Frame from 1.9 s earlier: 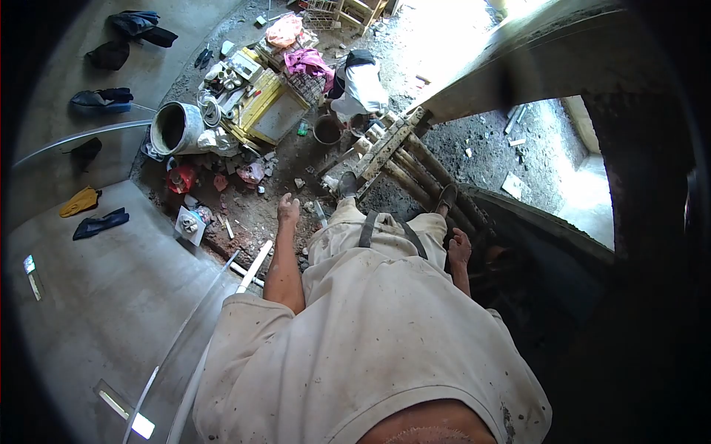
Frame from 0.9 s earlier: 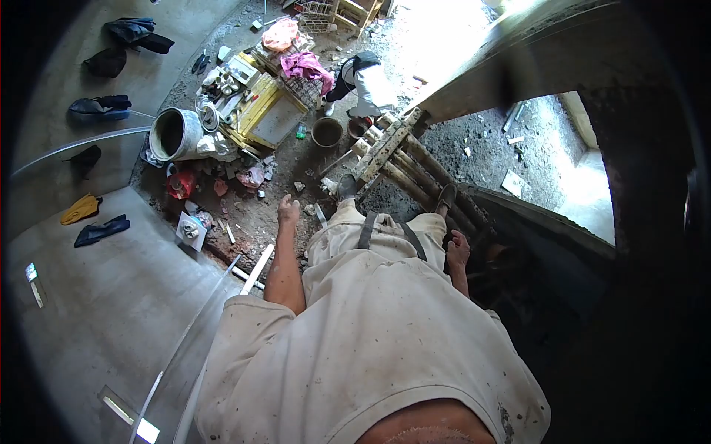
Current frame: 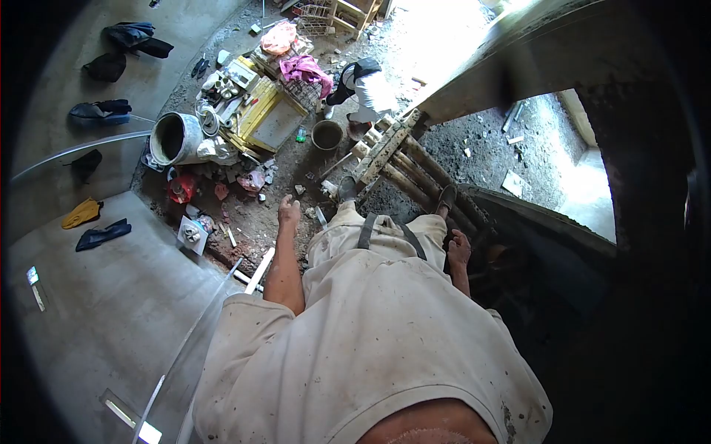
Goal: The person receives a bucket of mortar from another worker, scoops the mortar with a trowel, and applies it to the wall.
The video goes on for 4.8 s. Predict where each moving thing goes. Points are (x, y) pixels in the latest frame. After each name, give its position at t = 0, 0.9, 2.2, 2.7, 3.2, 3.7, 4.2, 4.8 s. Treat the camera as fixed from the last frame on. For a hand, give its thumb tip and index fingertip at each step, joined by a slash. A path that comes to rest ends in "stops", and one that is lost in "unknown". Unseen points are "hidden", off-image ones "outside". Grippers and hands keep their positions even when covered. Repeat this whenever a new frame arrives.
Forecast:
left hand: (297, 198)/(290, 192) (298, 199)/(290, 193) (299, 199)/(291, 192) (317, 166)/(311, 162) (331, 182)/(325, 177) (327, 171)/(319, 164) (338, 148)/(329, 147) (356, 92)/(331, 84)
right hand: (453, 240)/(455, 229) (453, 239)/(454, 228) (452, 239)/(453, 228) (462, 253)/(463, 242) (464, 252)/(466, 241) (463, 254)/(466, 243) (470, 254)/(471, 244) (477, 275)/(478, 268)

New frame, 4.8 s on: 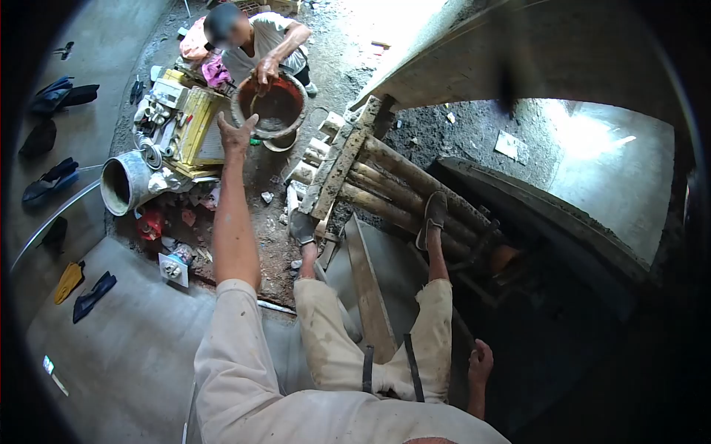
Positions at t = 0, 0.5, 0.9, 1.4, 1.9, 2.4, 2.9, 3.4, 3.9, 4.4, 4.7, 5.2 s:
red-lined mortar bucket: (270, 105) (283, 129) (348, 170) (423, 186) (410, 178) (397, 181) (390, 166) (389, 172) stops
wooden-handled trowel: hidden (258, 110) (306, 137) (416, 170) (422, 187) (406, 196) (415, 172) (385, 184) (404, 186) (397, 198) (394, 195) (405, 189)
left hand: (255, 113)/(218, 111) (271, 120)/(265, 128) (330, 180)/(319, 197) (424, 228)/(405, 231) (394, 235)/(390, 225) (358, 213)/(351, 215) (359, 171)/(357, 170) (354, 177)/(352, 179) stops
right hand: (475, 349)/(478, 340) (477, 346)/(479, 337) (475, 337)/(478, 328) (481, 299)/(484, 291) (436, 204)/(435, 188) (420, 206)/(422, 196) (430, 181)/(421, 165) (397, 196)/(392, 197) (411, 208)/(414, 190) (413, 213)/(412, 200) (408, 216)/(406, 202) (412, 202)/(413, 191)

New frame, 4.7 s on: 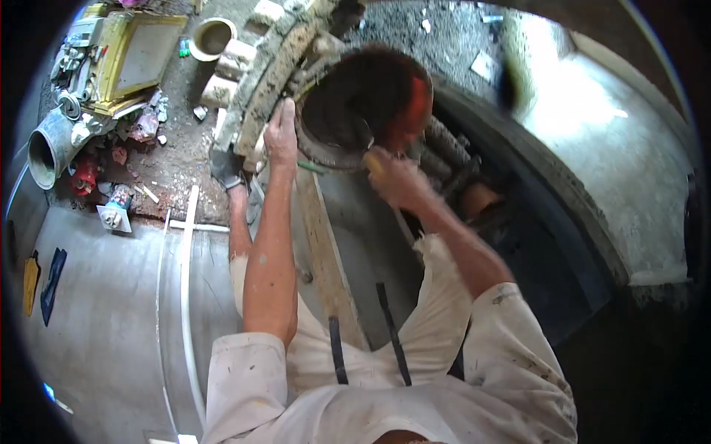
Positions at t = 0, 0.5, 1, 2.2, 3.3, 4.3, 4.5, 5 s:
wooden-handled trowel: (362, 133) (382, 124) (364, 127) (370, 117) (399, 114) (396, 124) (377, 132) (433, 119)
left hand: (289, 100)/(289, 103) (290, 102)/(289, 104) (292, 104)/(293, 106) (288, 98)/(292, 117) (292, 102)/(297, 114) (292, 106)/(293, 123) (283, 110)/(293, 124) (321, 121)/(317, 130)
right hand: (383, 166)/(380, 143) (390, 145)/(392, 125) (394, 166)/(390, 146) (385, 151)/(382, 130) (403, 144)/(403, 124) (406, 159)/(400, 139) (399, 168)/(395, 145) (448, 124)/(454, 114)

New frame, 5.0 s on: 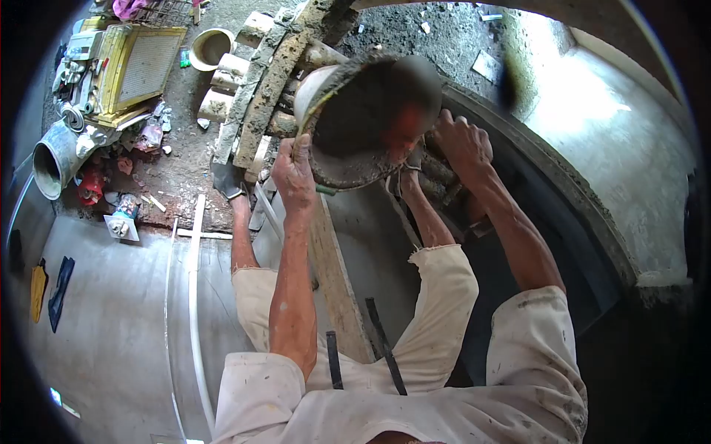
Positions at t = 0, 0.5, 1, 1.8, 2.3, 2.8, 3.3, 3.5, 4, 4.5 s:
red-lined mortar bucket: (367, 122) (350, 121) (334, 122) (334, 122) (334, 122) (334, 122) (334, 122) (334, 122) (325, 117) (333, 109)
wooden-handled trowel: (428, 125) (355, 138) (376, 199) hidden outside hidden (454, 293) (412, 201) (393, 98) (327, 126)
left hand: (309, 135)/(307, 144) (304, 133)/(302, 141) (194, 179)/(217, 174) outside outside unknown
right hand: (443, 130)/(449, 119) (388, 162)/(386, 145) (403, 266)/(418, 255) outside outside unknown

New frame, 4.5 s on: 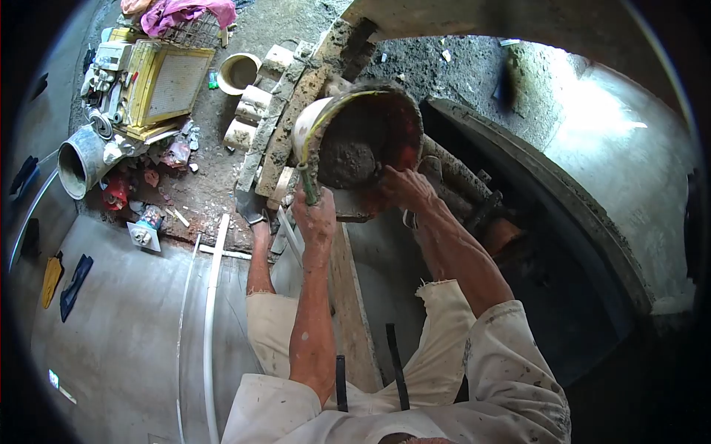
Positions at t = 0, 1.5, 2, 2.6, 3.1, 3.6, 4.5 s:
red-lined mortar bucket: (359, 150) (191, 383) outside outside outside outside outside
wooden-handled trowel: (353, 164) (588, 431) outside outside outside outside hidden
left hand: (317, 191)/(314, 180) (168, 371)/(164, 377) outside outside unknown
right hand: (387, 182)/(391, 175) outside/(568, 436) unknown

